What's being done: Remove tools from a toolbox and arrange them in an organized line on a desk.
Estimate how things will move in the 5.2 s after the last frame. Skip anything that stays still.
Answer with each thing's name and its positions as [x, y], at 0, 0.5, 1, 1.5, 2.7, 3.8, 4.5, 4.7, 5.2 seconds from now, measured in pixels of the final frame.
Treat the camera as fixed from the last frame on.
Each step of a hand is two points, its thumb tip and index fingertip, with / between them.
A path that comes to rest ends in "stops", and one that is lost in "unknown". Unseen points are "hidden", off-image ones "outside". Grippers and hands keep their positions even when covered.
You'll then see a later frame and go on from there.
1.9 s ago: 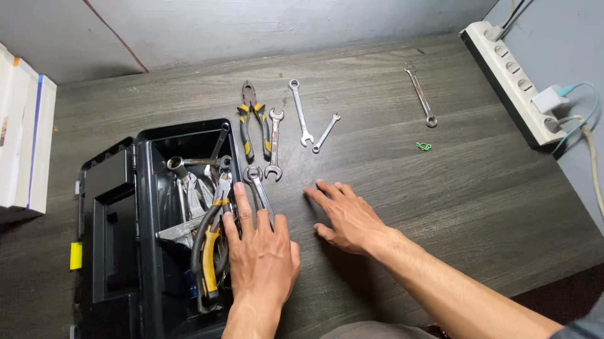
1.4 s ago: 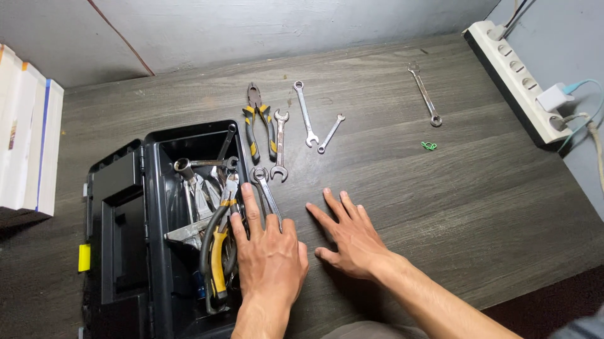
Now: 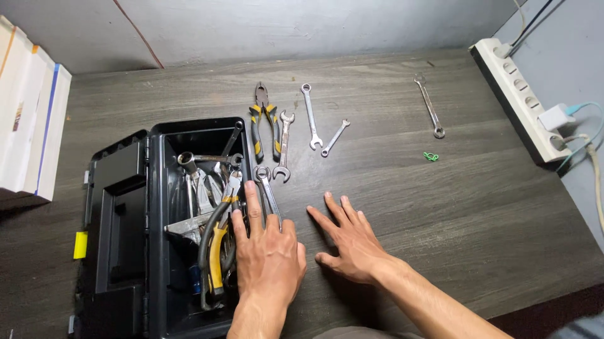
long shiny combination wrench: [429, 106] [429, 106] [429, 106] [429, 106] [429, 106] [424, 117] [365, 155] [322, 172] [222, 202]
left hand: [299, 246]/[283, 226] [298, 244]/[283, 227] [297, 246]/[282, 227] [297, 244]/[283, 226] [300, 243]/[285, 228] [302, 243]/[286, 233] [323, 202]/[300, 196] [333, 185]/[315, 188] [233, 205]/[236, 212]
right hand: [318, 261]/[310, 207] [319, 262]/[310, 208] [319, 262]/[310, 208] [327, 248]/[313, 206] [417, 172]/[445, 138] [423, 142]/[440, 134] [366, 183]/[357, 188] [334, 219]/[323, 221] [359, 246]/[358, 208]

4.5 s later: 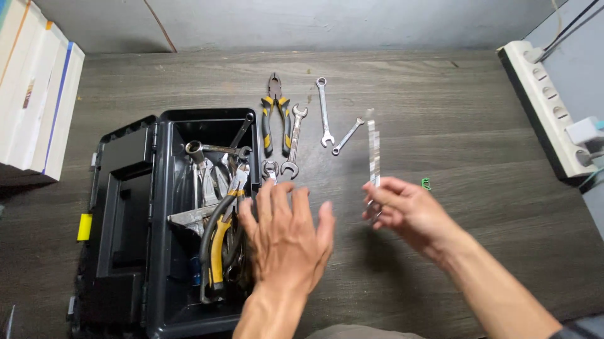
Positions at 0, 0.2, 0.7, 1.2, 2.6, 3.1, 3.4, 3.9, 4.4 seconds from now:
long shiny combination wrench: [374, 162] [325, 180] [219, 197] [211, 205] [248, 191] stops
large dark rusty wrench: hidden [269, 231] [269, 231] [269, 231] [285, 216] [285, 172] [187, 210] [277, 207] [277, 207]
large silver combination wrench: [272, 175] [272, 175] [272, 175] [272, 175] [272, 175] [272, 175] [272, 175] [272, 175] [294, 217]
left hand: [326, 206]/[302, 197] [338, 189]/[319, 189] [233, 200]/[236, 208] [227, 214]/[206, 206] [302, 252]/[267, 240] [261, 192]/[259, 203] [177, 219]/[169, 226] [253, 209]/[242, 202] [320, 247]/[287, 239]
right hand: [374, 188]/[364, 192] [335, 224]/[325, 224] [360, 252]/[362, 212] [374, 266]/[368, 219] [391, 260]/[383, 212] stops

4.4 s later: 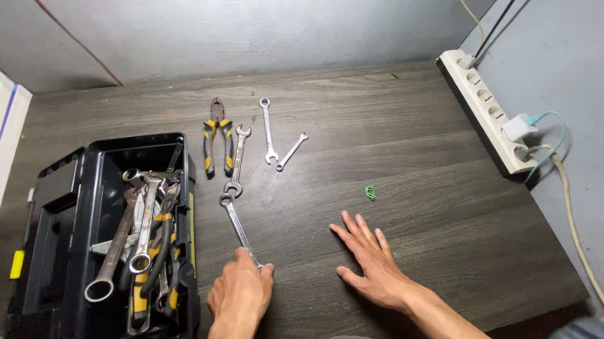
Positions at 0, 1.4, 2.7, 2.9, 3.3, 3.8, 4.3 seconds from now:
large silver combination wrench: [242, 235] [110, 213] [125, 219] stops
double open-ended wrench: [238, 160] [238, 160] [239, 157] [240, 161] [245, 198] [264, 219] [95, 228]
left hand: [270, 265]/[238, 259] [114, 239]/[120, 244] [253, 215]/[243, 179] [250, 217]/[243, 183] [253, 228]/[224, 229] [261, 239]/[266, 257] [101, 235]/[119, 252]

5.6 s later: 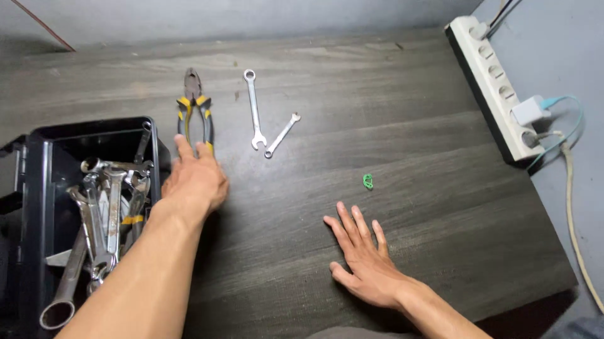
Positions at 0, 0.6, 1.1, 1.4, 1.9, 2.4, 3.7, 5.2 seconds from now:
yellow and black pliers: [194, 112] [194, 114] [197, 114] [195, 110] [200, 128] [238, 183] [68, 230] [79, 232]
medium silver combination wrench: [254, 109] [254, 109] [254, 109] [254, 109] [257, 118] [292, 191] [309, 223] [56, 230]
small silver combination wrench: [282, 135] [282, 135] [282, 135] [282, 135] [289, 138] [327, 198] [340, 215] [301, 252]
left hand: [224, 172]/[200, 145] [218, 178]/[202, 142] [233, 177]/[218, 152] [231, 166]/[222, 157] [248, 191]/[230, 163] [271, 221]/[231, 213] [52, 257]/[70, 264] [295, 278]/[286, 268]
right hand: [332, 268]/[328, 218] [323, 237]/[323, 191] [293, 178]/[293, 134] [258, 157]/[253, 112] [260, 180]/[258, 147] [309, 240]/[305, 222] [325, 246]/[335, 245] [304, 260]/[301, 265]

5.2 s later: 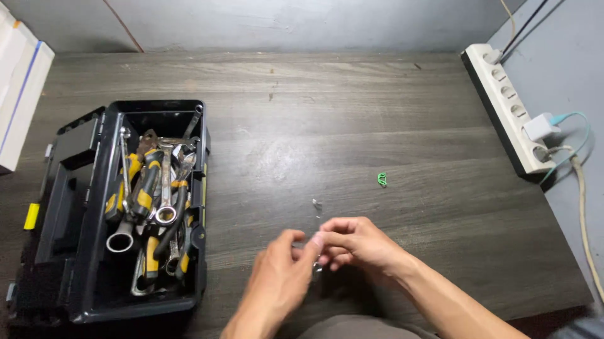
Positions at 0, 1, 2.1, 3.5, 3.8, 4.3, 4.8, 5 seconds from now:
yellow and black pliers: [140, 171] [140, 171] [130, 131] [253, 159] stops
medium silver combination wrench: [126, 169] [126, 169] hidden hidden hidden [151, 143] [285, 175] [303, 191]
left hand: [313, 241]/[304, 237] [170, 196]/[142, 186] [110, 134]/[132, 164] [202, 153]/[165, 142] [185, 180]/[134, 165] [144, 162]/[140, 145] [278, 189]/[278, 181] [296, 204]/[301, 200]
right hand: [321, 233]/[318, 238] [342, 228]/[335, 225] [344, 224]/[337, 221] stops

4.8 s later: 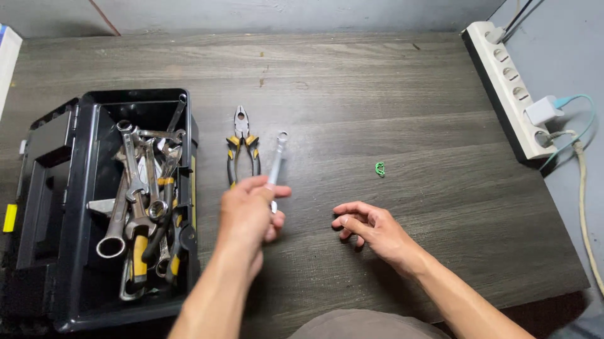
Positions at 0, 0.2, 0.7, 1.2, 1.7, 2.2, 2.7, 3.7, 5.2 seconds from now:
large dark rusty wrench: [121, 202] [121, 202] [121, 202] [121, 199] [121, 197] [120, 194] [109, 194] [179, 170] [220, 191]
medium silver combination wrench: [277, 169] [296, 186] stops
left hand: [269, 186]/[269, 177] [289, 200]/[294, 195] [295, 222]/[266, 197] [179, 132]/[178, 129] [142, 196]/[104, 201] [143, 202]/[115, 227] [119, 196]/[104, 221] [201, 170]/[197, 186] [234, 218]/[207, 205]

